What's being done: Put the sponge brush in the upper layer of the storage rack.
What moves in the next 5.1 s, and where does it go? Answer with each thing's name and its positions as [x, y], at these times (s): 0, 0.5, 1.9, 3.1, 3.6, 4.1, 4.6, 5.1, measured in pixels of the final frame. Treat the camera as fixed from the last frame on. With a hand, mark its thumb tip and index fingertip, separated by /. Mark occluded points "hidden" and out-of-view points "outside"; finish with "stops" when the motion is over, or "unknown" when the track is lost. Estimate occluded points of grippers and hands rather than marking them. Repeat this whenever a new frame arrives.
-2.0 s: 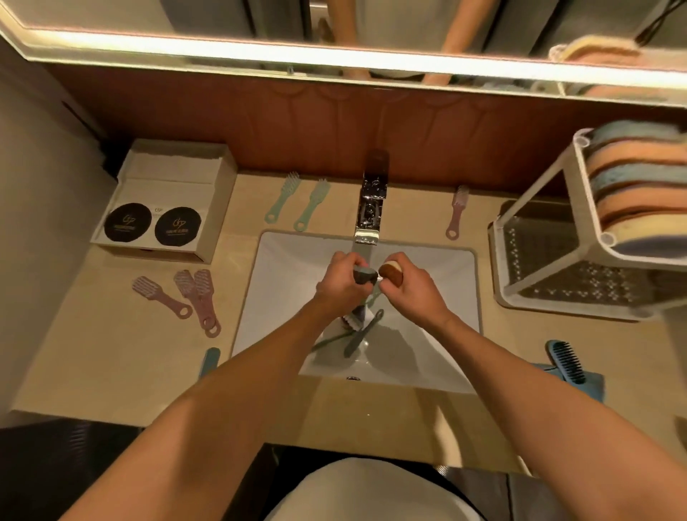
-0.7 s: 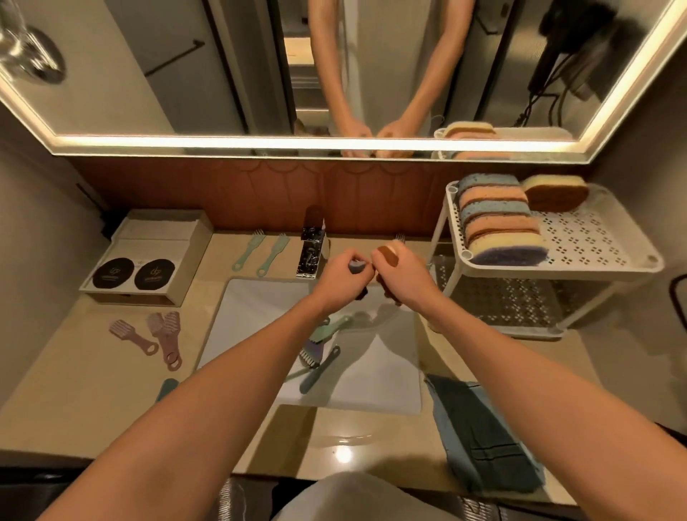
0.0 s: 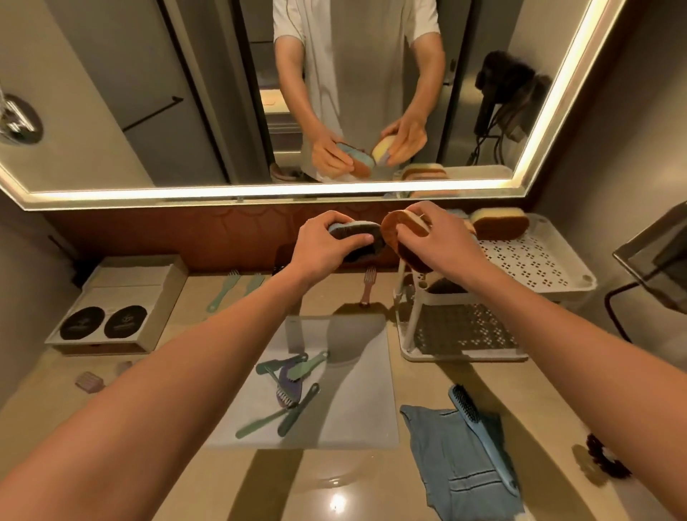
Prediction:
blue sponge with dark scouring pad: [356, 237] [438, 206] [473, 209] [520, 228] [517, 232] [515, 239] [518, 241] [537, 244]
yellow sponge with brown scouring pad: [406, 235] [490, 216] [498, 221] [525, 218] stops
left hand: [371, 236]/[356, 224] [439, 205]/[429, 190] [458, 210]/[457, 198] [510, 231]/[501, 215] [499, 241]/[500, 224] [500, 238]/[493, 233] [504, 235]/[497, 226] [446, 238]/[445, 220]
right hand: [396, 225]/[403, 211] [485, 218]/[482, 194] [506, 238]/[492, 208] [526, 236]/[525, 211] [525, 240]/[518, 216] [530, 247]/[520, 220] [522, 252]/[528, 215] [457, 241]/[456, 211]

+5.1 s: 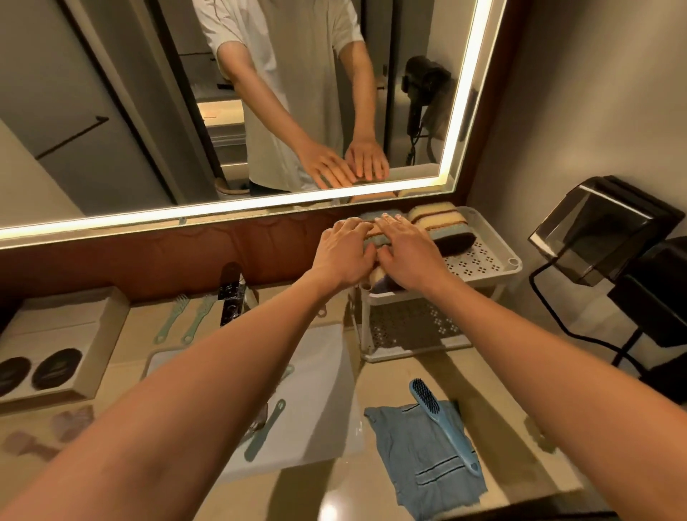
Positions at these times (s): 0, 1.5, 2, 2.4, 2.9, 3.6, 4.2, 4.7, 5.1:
orange sponge with purple scouring pad: hidden hidden hidden [237, 393] [240, 402] [232, 406] [256, 390] [270, 360] [272, 344]
light green brush: [269, 382] [269, 382] [269, 382] [269, 382] [261, 389] hidden hidden [274, 407] [274, 407]
left hand: [372, 242]/[370, 225] [241, 393]/[247, 372] [226, 422]/[233, 408] [225, 405]/[228, 408] [245, 415]/[241, 392] [230, 392]/[228, 389] [242, 381]/[247, 384] [254, 355]/[268, 345] [245, 324]/[250, 327]
right hand: [382, 244]/[378, 215] [259, 371]/[259, 364] [241, 399]/[245, 398] [242, 416]/[245, 418] [240, 411]/[240, 403] [231, 399]/[236, 400] [257, 387]/[260, 380] [273, 348]/[267, 358] [269, 332]/[272, 338]

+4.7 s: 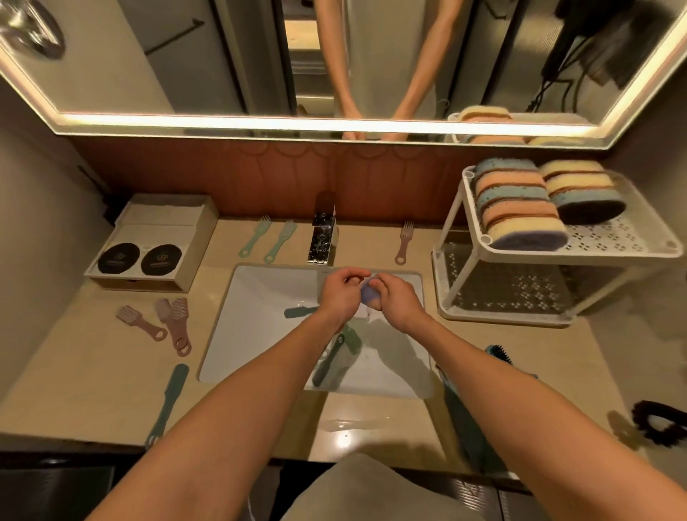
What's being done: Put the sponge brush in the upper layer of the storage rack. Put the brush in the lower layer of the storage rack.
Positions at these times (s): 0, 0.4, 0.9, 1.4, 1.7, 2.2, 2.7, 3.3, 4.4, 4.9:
orange sponge with purple scouring pad: [369, 291] [378, 276] [406, 213] [509, 183] [572, 194] [596, 215] [585, 222] [572, 218] [604, 216] [604, 216]
left hand: [353, 283]/[369, 277] [356, 251]/[357, 255] [382, 193]/[371, 202] [503, 183]/[489, 172] [570, 200]/[564, 182] [608, 219]/[593, 203] [591, 235]/[587, 215] [580, 222]/[578, 195] [386, 239]/[384, 216] [316, 288]/[320, 271]
right hand: [375, 281]/[366, 289] [380, 264]/[379, 270] [415, 210]/[428, 187] [529, 185]/[548, 154] [595, 202]/[623, 167] [605, 223]/[633, 196] [596, 225]/[620, 206] [597, 218]/[609, 197] [390, 234]/[387, 210] [335, 282]/[336, 266]

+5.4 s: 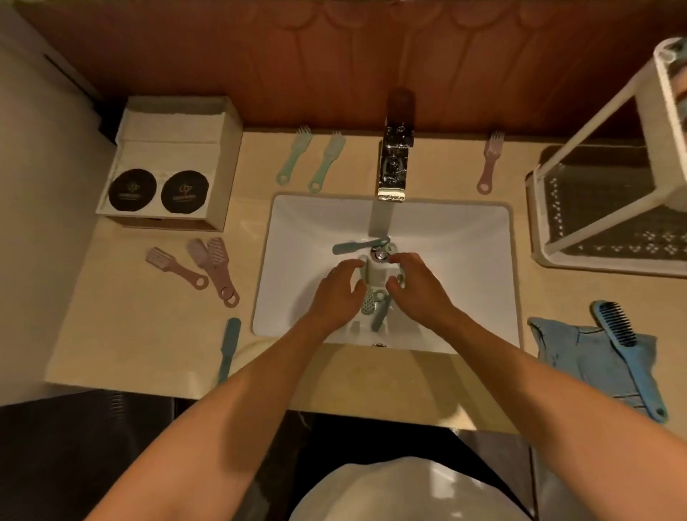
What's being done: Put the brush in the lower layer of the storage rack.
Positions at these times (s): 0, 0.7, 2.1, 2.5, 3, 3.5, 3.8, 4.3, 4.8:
light green brush: [367, 288] [367, 288] [381, 288] [404, 274] [481, 263] [523, 220] [539, 213] [557, 233] [572, 204]
dark teal brush: [382, 310] [382, 310] [399, 307] [422, 296] [503, 298] [580, 280] [596, 270] [591, 244] [613, 229]
left hand: [361, 280]/[362, 262] [358, 305]/[359, 294] [370, 305]/[367, 296] [381, 283]/[388, 282] [456, 261]/[463, 261] [499, 219]/[506, 219] [505, 204]/[511, 206] [542, 224]/[545, 224] [565, 209]/[563, 211]
right hand: [391, 277]/[389, 257] [371, 317]/[375, 309] [388, 312]/[389, 309] [414, 299]/[412, 290] [489, 295]/[489, 287] [562, 269]/[564, 264] [578, 262]/[581, 254] [574, 241]/[567, 243] [571, 231]/[577, 223]

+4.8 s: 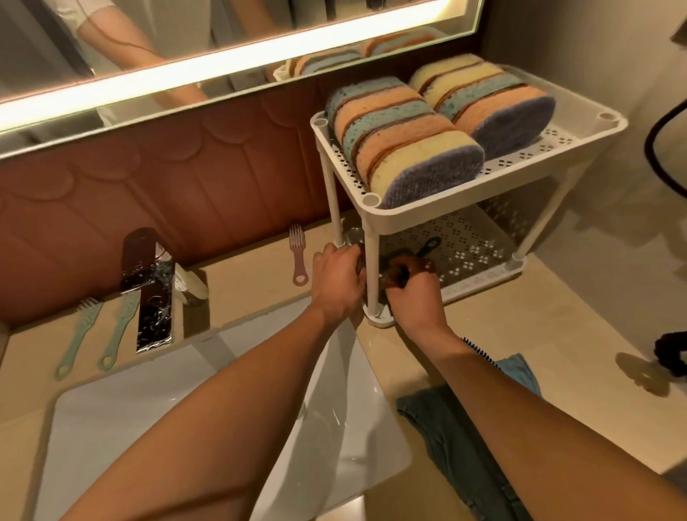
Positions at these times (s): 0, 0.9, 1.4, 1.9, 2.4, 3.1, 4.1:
light green brush: [361, 258] [379, 245] stops
dark teal brush: [410, 263] [396, 256] stops
left hand: [368, 263]/[369, 266] [384, 291]/[372, 259] [388, 291]/[377, 250] [383, 295]/[370, 255] [387, 309]/[373, 263] [338, 324]/[336, 293] [241, 449]/[244, 425]
right hand: [384, 280]/[385, 271] [373, 304]/[384, 264] [371, 304]/[373, 275] [369, 305]/[370, 271] [369, 314]/[372, 279] [383, 323]/[383, 308] [272, 431]/[271, 410]

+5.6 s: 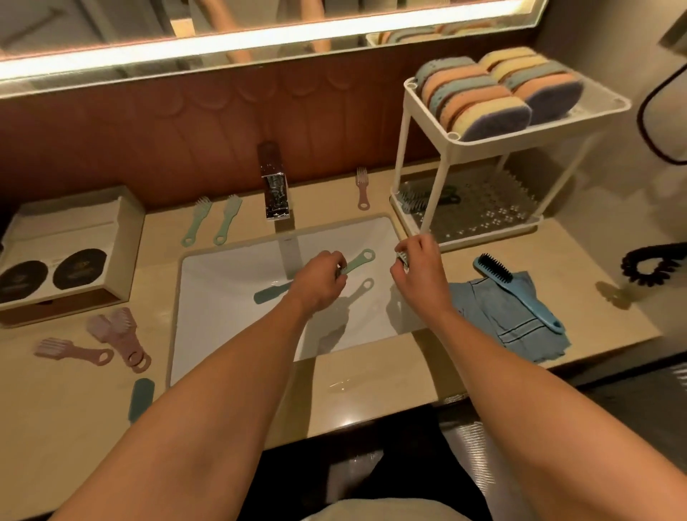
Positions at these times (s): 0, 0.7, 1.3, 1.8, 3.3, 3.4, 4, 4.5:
light green brush: [352, 264] [405, 232] [416, 218] [421, 210] [450, 204] stops
light green brush: [406, 256] [459, 247] [447, 231] [449, 221] [455, 215] stops
left hand: [343, 271]/[341, 268] [399, 237]/[395, 223] [411, 218]/[411, 215] [425, 208]/[424, 206] [431, 220]/[432, 216] [430, 217]/[430, 210] [382, 258]/[380, 236] [308, 294]/[306, 277]
right hand: [398, 260]/[399, 249] [450, 252]/[453, 238] [437, 240]/[442, 223] [441, 228]/[447, 229] [440, 230]/[432, 242] [442, 230]/[435, 238] [410, 254]/[409, 249] [333, 278]/[334, 272]

